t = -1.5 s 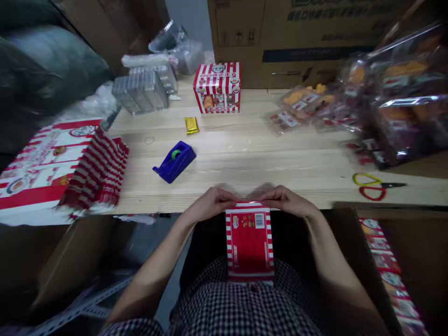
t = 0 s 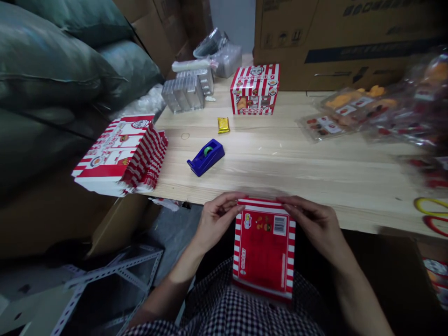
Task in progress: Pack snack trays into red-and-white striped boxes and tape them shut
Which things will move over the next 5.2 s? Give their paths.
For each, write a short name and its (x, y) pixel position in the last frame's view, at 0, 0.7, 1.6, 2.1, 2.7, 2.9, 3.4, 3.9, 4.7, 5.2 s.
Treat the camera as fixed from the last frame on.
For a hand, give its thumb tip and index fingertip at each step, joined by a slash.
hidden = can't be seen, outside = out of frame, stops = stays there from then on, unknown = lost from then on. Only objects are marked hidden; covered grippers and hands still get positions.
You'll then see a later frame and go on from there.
flat red-and-white striped snack box: (264, 249) (261, 270) (262, 261) (266, 260) (263, 263) (264, 261) (264, 257) (266, 261) (260, 230) (255, 233)
left hand: (244, 209)/(246, 197) (253, 239)/(258, 232) (247, 230)/(253, 220) (247, 228)/(256, 212) (245, 235)/(247, 215) (244, 231)/(247, 210) (249, 225)/(241, 200) (253, 231)/(253, 216) (244, 231)/(233, 208) (233, 211)/(232, 198)
right hand: (286, 208)/(278, 200) (269, 239)/(259, 236) (287, 241)/(277, 228) (284, 228)/(275, 218) (279, 231)/(267, 225) (279, 227)/(268, 221) (288, 216)/(274, 209) (289, 220)/(280, 219) (275, 231)/(268, 218) (269, 216)/(266, 208)

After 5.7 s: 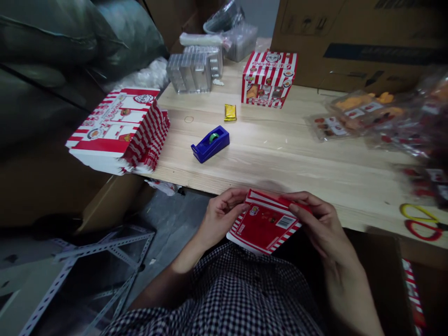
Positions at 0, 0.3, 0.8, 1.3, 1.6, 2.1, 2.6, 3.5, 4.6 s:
flat red-and-white striped snack box: (265, 224) (259, 228) (259, 226) (259, 225) (258, 226) (255, 228) (254, 227) (257, 223) (255, 240)
left hand: (251, 206)/(251, 195) (244, 209)/(245, 187) (244, 209)/(243, 188) (245, 211)/(244, 186) (242, 202)/(248, 192) (240, 204)/(246, 204) (237, 213)/(242, 204) (245, 207)/(256, 190) (205, 145)/(198, 149)
right hand: (289, 205)/(284, 197) (283, 211)/(275, 205) (281, 207)/(274, 202) (282, 206)/(277, 204) (279, 203)/(272, 200) (269, 205)/(265, 204) (269, 206)/(260, 203) (287, 213)/(283, 204) (273, 215)/(266, 205)

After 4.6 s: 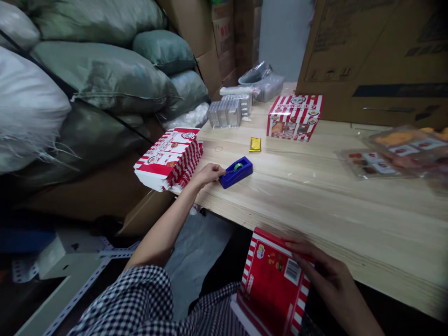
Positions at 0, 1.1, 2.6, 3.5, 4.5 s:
flat red-and-white striped snack box: (273, 285) (280, 251) (264, 255) (268, 259) (292, 209)
strip of clear tape: hidden (228, 205) (264, 230) (266, 232) hidden
left hand: (231, 173)/(225, 176) (235, 201)/(236, 201) (264, 234)/(251, 216) (262, 235)/(260, 222) (310, 160)/(314, 153)
right hand: (296, 259)/(287, 245) (314, 270)/(304, 252) (282, 263)/(270, 249) (285, 258)/(275, 247) (353, 207)/(345, 203)

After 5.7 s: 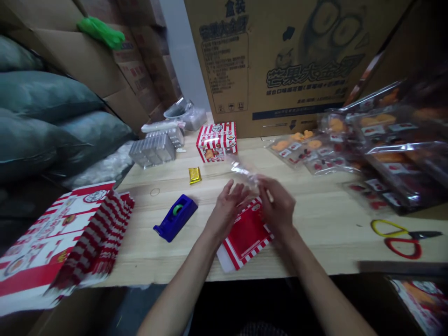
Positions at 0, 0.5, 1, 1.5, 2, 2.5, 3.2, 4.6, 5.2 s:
flat red-and-white striped snack box: (245, 235) (245, 235) (246, 234) (250, 238) (256, 246) (255, 252) (254, 254) (252, 263) (250, 265)
clear wrapped snack tray: (244, 175) (212, 197) (163, 269) (168, 275) (177, 287) (188, 273) (191, 269) (185, 269) (198, 260)
left hand: (239, 186)/(238, 180) (206, 217)/(203, 203) (151, 290)/(141, 267) (154, 298)/(148, 277) (146, 289)/(154, 262) (167, 269)/(172, 249) (170, 265)/(166, 245) (178, 273)/(173, 255) (201, 266)/(193, 238)
right hand: (264, 188)/(256, 180) (241, 234)/(230, 227) (259, 259)/(226, 224) (252, 258)/(230, 220) (258, 270)/(230, 226) (261, 279)/(229, 236) (256, 281)/(227, 241) (243, 285)/(227, 236) (243, 286)/(224, 238)

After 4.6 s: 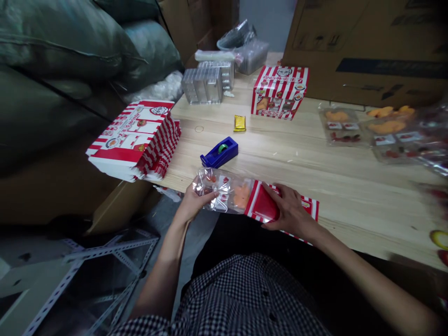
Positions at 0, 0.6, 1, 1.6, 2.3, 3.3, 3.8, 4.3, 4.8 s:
flat red-and-white striped snack box: (281, 210) (279, 211) (279, 207) (273, 196) (270, 241) (274, 247) (272, 247) (274, 250) (276, 249)
clear wrapped snack tray: (224, 191) (235, 190) (238, 191) hidden hidden hidden hidden hidden hidden
left hand: (219, 192)/(214, 179) (238, 195)/(232, 174) (230, 189)/(233, 185) (253, 189)/(253, 175) (257, 222)/(261, 210) (264, 226)/(258, 211) (261, 220)/(262, 214) (261, 224)/(257, 211) (258, 224)/(257, 225)
right hand: (265, 222)/(264, 183) (265, 223)/(261, 183) (264, 220)/(260, 182) (257, 208)/(274, 167) (290, 226)/(286, 218) (292, 232)/(293, 229) (292, 227)/(292, 221) (289, 231)/(290, 228) (293, 231)/(294, 226)

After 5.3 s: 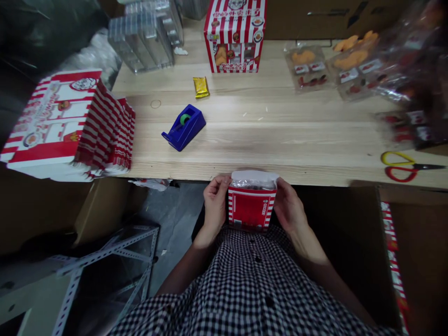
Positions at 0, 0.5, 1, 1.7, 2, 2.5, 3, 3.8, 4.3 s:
flat red-and-white striped snack box: (251, 201) (252, 204) (249, 208) (249, 206) (249, 206) (250, 205) (250, 206) (247, 208) (244, 207)
left hand: (228, 179)/(230, 184) (239, 188)/(243, 173) (234, 187)/(241, 182) (238, 187)/(246, 180) (239, 187)/(246, 177) (245, 184)/(250, 178) (246, 182)/(249, 179) (233, 186)/(243, 183) (230, 189)/(239, 188)
right hand: (279, 176)/(269, 180) (270, 188)/(266, 180) (269, 187)/(264, 184) (263, 187)/(260, 182) (258, 182)/(255, 179) (258, 182)/(256, 177) (257, 183)/(256, 179) (251, 186)/(252, 182) (256, 187)/(251, 183)

